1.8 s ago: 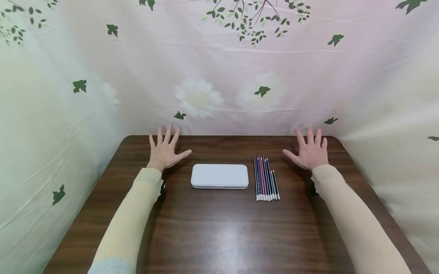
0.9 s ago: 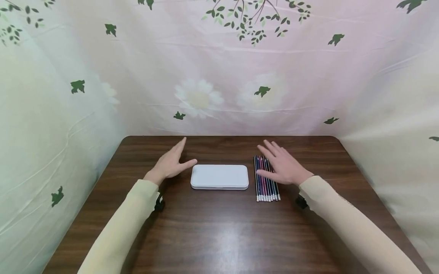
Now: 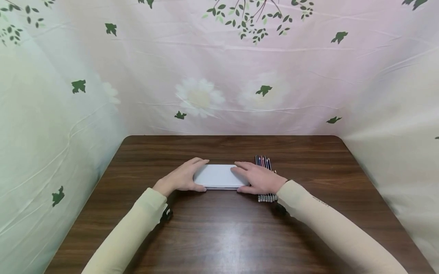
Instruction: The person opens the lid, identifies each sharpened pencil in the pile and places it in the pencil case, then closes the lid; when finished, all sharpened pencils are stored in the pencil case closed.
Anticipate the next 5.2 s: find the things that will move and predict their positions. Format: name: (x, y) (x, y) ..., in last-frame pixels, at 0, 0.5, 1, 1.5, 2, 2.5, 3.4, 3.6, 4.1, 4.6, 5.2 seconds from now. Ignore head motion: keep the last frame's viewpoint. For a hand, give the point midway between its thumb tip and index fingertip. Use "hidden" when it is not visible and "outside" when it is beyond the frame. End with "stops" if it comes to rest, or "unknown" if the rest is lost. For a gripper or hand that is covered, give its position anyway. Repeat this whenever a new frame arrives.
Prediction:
white hinged pencil case: (220, 177) (220, 176) (221, 176) (220, 176) (221, 176) (222, 174) (223, 167) stops
right hand: (237, 181) (240, 183) (240, 183) (240, 182) (241, 176) (246, 161) (251, 157) (251, 160) (252, 164) (258, 161) (282, 178)

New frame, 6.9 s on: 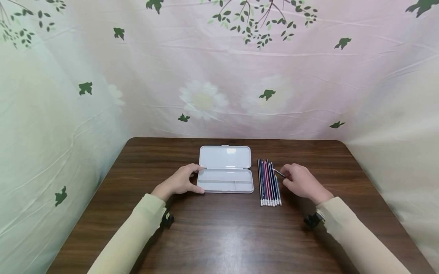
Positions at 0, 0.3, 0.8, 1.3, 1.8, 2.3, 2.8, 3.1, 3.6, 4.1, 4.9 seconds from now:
short black pencil: (283, 176) (269, 174) (246, 178) (224, 183) (216, 187) hidden hidden hidden hidden hidden hidden
green pencil: (278, 190) (278, 190) (278, 190) (278, 190) (278, 190) (278, 190) (278, 190) (278, 190) (278, 190) (281, 190) (288, 190)
right hand: (287, 178) (274, 176) (250, 179) (230, 185) (221, 187) (224, 187) (255, 182) (273, 181) (282, 185) (284, 185) (291, 189)

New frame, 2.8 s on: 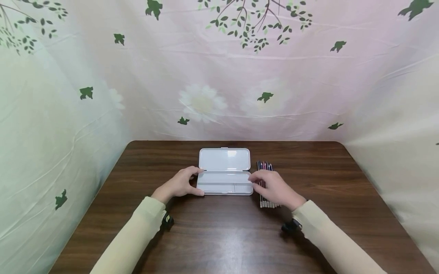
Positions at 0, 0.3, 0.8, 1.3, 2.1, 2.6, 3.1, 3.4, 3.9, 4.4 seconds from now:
green pencil: (276, 191) (276, 191) (276, 191) (279, 191) (286, 191) (282, 182) (262, 180) (250, 181) (235, 183) (220, 187)
right hand: (254, 184) (272, 182) (281, 186) (283, 187) (290, 190) (285, 183) (264, 181) (252, 183) (238, 185) (223, 188)

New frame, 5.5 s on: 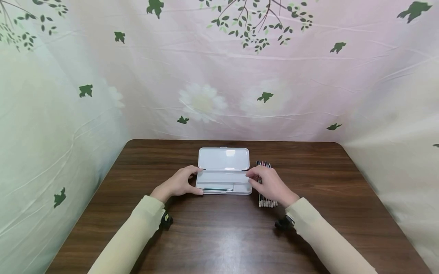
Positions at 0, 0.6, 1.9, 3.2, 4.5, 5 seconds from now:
navy blue pencil: (273, 184) (273, 184) (279, 184) (278, 180) (235, 179) (224, 179)
right hand: (252, 179) (276, 181) (283, 184) (283, 182) (243, 180) (230, 180)

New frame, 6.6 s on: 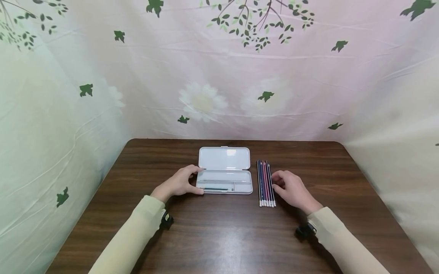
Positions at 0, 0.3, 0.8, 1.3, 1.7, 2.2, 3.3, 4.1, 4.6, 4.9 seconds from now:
dark pencil with white lettering: (272, 184) (272, 184) (274, 184) (278, 183) (279, 184) (282, 182) (254, 175) (231, 175) (223, 178) (223, 179)
right hand: (277, 183) (277, 183) (278, 182) (282, 182) (282, 181) (285, 181) (255, 175) (234, 176) (227, 177) (229, 178)

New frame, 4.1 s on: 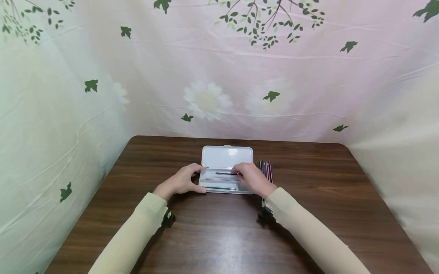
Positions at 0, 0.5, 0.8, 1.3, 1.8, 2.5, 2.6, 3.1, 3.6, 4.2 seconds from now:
dark pencil with white lettering: (235, 174) (226, 178) stops
right hand: (237, 176) (231, 177) (232, 178) (247, 182) (266, 185) (276, 187) (276, 187) (274, 185) stops

